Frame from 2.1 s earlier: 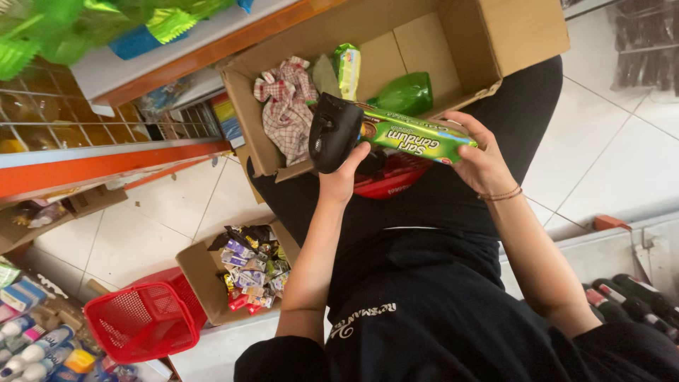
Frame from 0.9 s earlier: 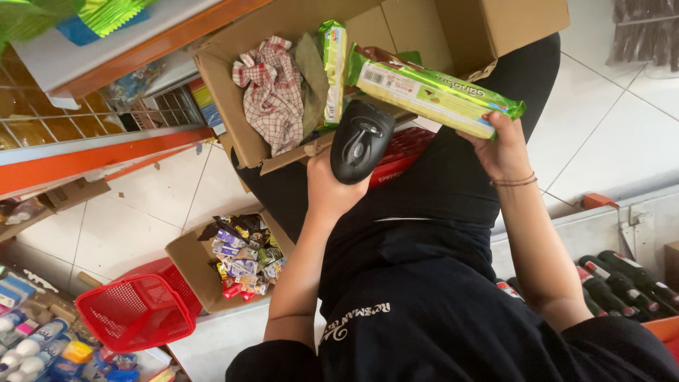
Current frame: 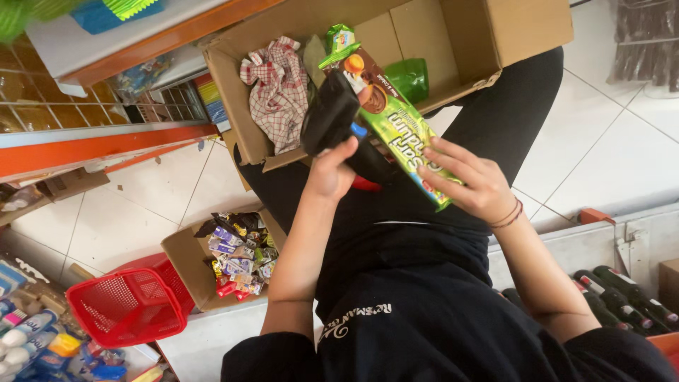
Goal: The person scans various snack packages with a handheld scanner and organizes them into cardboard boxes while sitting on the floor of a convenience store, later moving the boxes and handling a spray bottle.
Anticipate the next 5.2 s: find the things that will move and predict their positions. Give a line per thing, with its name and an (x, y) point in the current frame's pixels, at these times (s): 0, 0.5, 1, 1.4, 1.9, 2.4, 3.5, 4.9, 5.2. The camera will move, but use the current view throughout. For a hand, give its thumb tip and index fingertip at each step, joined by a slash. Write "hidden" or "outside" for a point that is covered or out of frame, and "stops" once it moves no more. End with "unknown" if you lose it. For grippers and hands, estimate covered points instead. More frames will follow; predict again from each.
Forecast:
black handheld barcode scanner: (332, 115) (329, 107) (319, 129) (248, 152) (99, 140) (73, 115) (318, 66) (307, 80) (294, 105)
green Sari Gandum pack with brown end: (395, 127) (394, 132) (478, 62) outside outside outside outside stops
green Sari Gandum pack with tan end: (339, 42) (339, 42) (339, 42) (339, 42) (339, 42) (339, 42) (339, 74) (376, 105) (373, 88)
left hand: (360, 140)/(358, 100) (357, 137)/(350, 89) (359, 156)/(337, 85) (316, 164)/(257, 79) (160, 113)/(4, 33) (143, 83)/outside (329, 83)/(324, 77) (333, 105)/(330, 69) (333, 124)/(312, 83)
right hand: (428, 176)/(425, 165) (436, 206)/(437, 131) (473, 169)/(464, 124) (435, 116)/(424, 30) (192, 6)/outside outside (333, 89)/(333, 92) (404, 142)/(393, 98) (450, 105)/(430, 82)

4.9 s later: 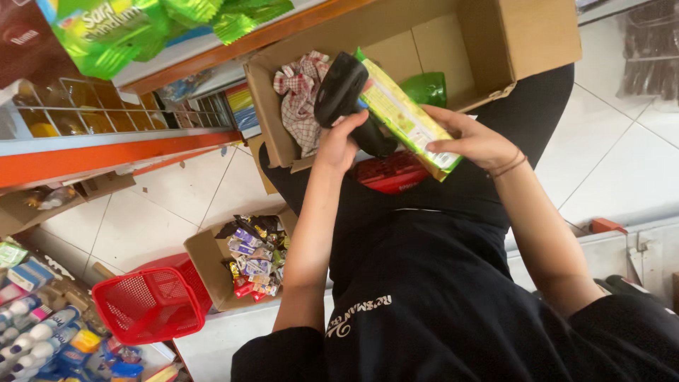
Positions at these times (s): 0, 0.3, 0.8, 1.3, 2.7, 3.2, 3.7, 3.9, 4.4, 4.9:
black handheld barcode scanner: (342, 91) (332, 113) (435, 164) (420, 152) (320, 168) (386, 172) (372, 156) (369, 152) (328, 115) (305, 96)
green Sari Gandum pack with tan end: (405, 115) (403, 99) (421, 93) (428, 91) (447, 105) (460, 117) (450, 89) (483, 62) outside outside
left hand: (365, 114)/(363, 82) (366, 130)/(348, 93) (443, 185)/(435, 169) (432, 178)/(425, 162) (317, 197)/(347, 175) (391, 207)/(416, 161) (390, 194)/(396, 126) (399, 189)/(396, 113) (374, 155)/(344, 64) (355, 133)/(330, 50)
right hand: (430, 149)/(419, 109) (475, 116)/(455, 95) (480, 117)/(479, 97) (474, 129)/(484, 103) (536, 63)/(549, 33) (483, 47)/(497, 19) (435, 176)/(437, 130) (471, 156)/(480, 103) outside outside

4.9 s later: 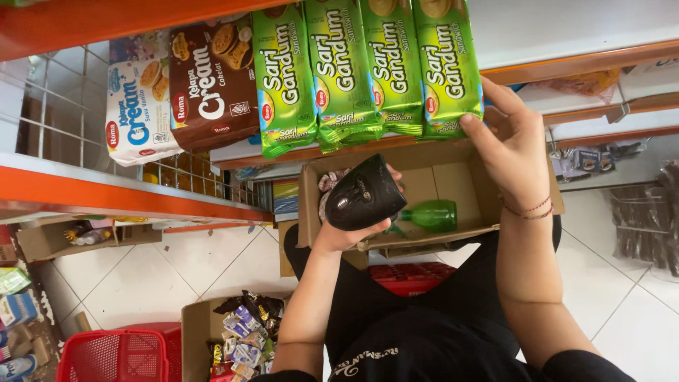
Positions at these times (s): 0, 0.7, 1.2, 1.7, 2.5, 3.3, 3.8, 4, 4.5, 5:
black handheld barcode scanner: (364, 194) (348, 209) (401, 206) (444, 208) (454, 197) (433, 188) (339, 208) (334, 210) (331, 212) (320, 211)
green Sari Gandum pack with tan end: (447, 58) (445, 124) stops
red and white checkered cloth: (329, 188) (329, 188) (329, 188) (347, 198) (422, 194) (414, 198) (424, 197) stops
olive green cloth: (385, 201) (385, 201) (385, 201) (385, 201) (385, 201) (384, 191) (374, 211) (378, 204) stops
left hand: (393, 225)/(386, 171) (368, 234)/(360, 203) (394, 229)/(382, 198) (365, 209)/(366, 194) (426, 215)/(428, 200) (411, 205)/(408, 196) (350, 219)/(350, 213) (345, 223)/(342, 222) (341, 222)/(339, 223) (333, 221)/(331, 215)
right hand: (463, 118)/(470, 75) (498, 124)/(507, 100) (385, 241)/(385, 217) (428, 227)/(429, 211) (439, 210)/(442, 204) (421, 202)/(422, 195) (375, 206)/(374, 200) (367, 210)/(374, 201) (363, 215)/(379, 201) (363, 209)/(372, 203)

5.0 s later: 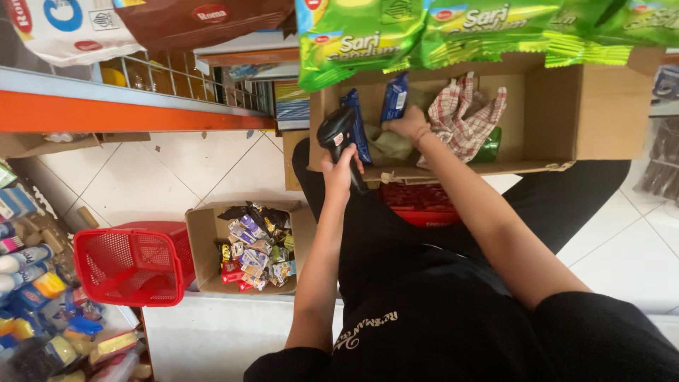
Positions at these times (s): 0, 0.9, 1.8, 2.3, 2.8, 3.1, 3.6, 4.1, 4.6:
black handheld barcode scanner: (337, 132) (424, 155) (581, 226) (603, 248) (604, 248) (597, 213) (592, 187) (625, 191) outside
blue Oreo pack: (395, 101) (591, 183) outside outside outside outside outside outside outside
left hand: (353, 146)/(349, 137) (438, 191)/(440, 152) (567, 246)/(584, 215) (594, 271)/(601, 252) (592, 270)/(598, 253) (595, 245)/(601, 216) (588, 231)/(617, 189) (640, 226)/(652, 150) outside
right hand: (384, 127)/(395, 120) (511, 172)/(535, 135) (662, 217)/(645, 194) outside/(657, 202) (674, 224)/(654, 203) (652, 230)/(671, 213) (646, 214)/(661, 199) outside outside

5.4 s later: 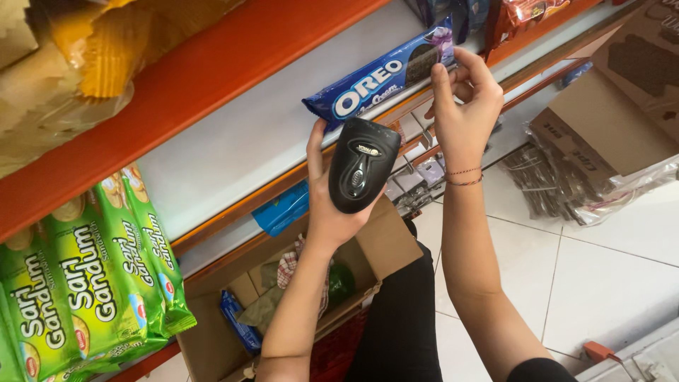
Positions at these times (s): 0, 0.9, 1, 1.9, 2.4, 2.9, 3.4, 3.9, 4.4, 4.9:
black handheld barcode scanner: (362, 164) (317, 272) (302, 302) (232, 302) (237, 301) (217, 320) (197, 363) (283, 372) (311, 365) (279, 339)
blue Oreo pack: (380, 79) (374, 59) stops
blue Oreo pack: (241, 323) (241, 323) (241, 323) (241, 323) (254, 310) (257, 310) (245, 361) (340, 316) (363, 313) (337, 363)
left hand: (382, 182)/(379, 156) (334, 282)/(321, 261) (320, 310)/(306, 292) (244, 311)/(242, 309) (249, 312)/(249, 303) (229, 327)/(234, 317) outside/(219, 341) outside/(285, 379) (319, 381)/(311, 366) (301, 373)/(302, 325)
right hand: (436, 66)/(446, 52) (428, 129)/(448, 108) (401, 179)/(413, 160) (263, 324)/(268, 314) (258, 333)/(261, 329) (259, 317)/(266, 311) (289, 353)/(288, 326) (384, 318)/(382, 305) (405, 319)/(404, 309) (368, 381)/(376, 379)

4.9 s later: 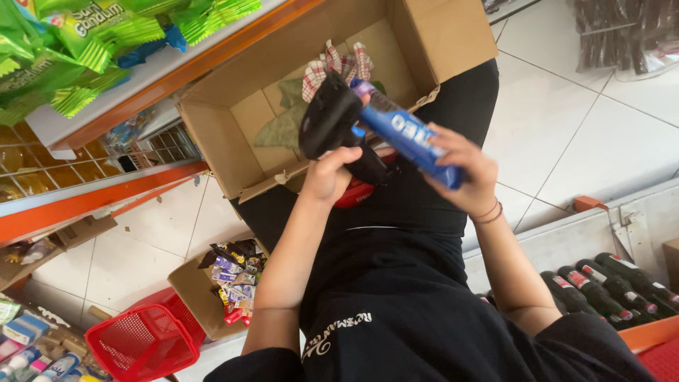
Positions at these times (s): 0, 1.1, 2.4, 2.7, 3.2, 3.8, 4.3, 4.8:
black handheld barcode scanner: (331, 117) (390, 146) outside outside outside outside outside (285, 124)
blue Oreo pack: (408, 134) (519, 78) outside outside outside outside outside hidden
left hand: (357, 153)/(357, 105) (421, 183)/(409, 89) outside outside outside outside outside (306, 139)/(292, 128)
right hand: (423, 171)/(442, 161) (472, 105)/(508, 49) outside outside outside outside outside (411, 16)/outside

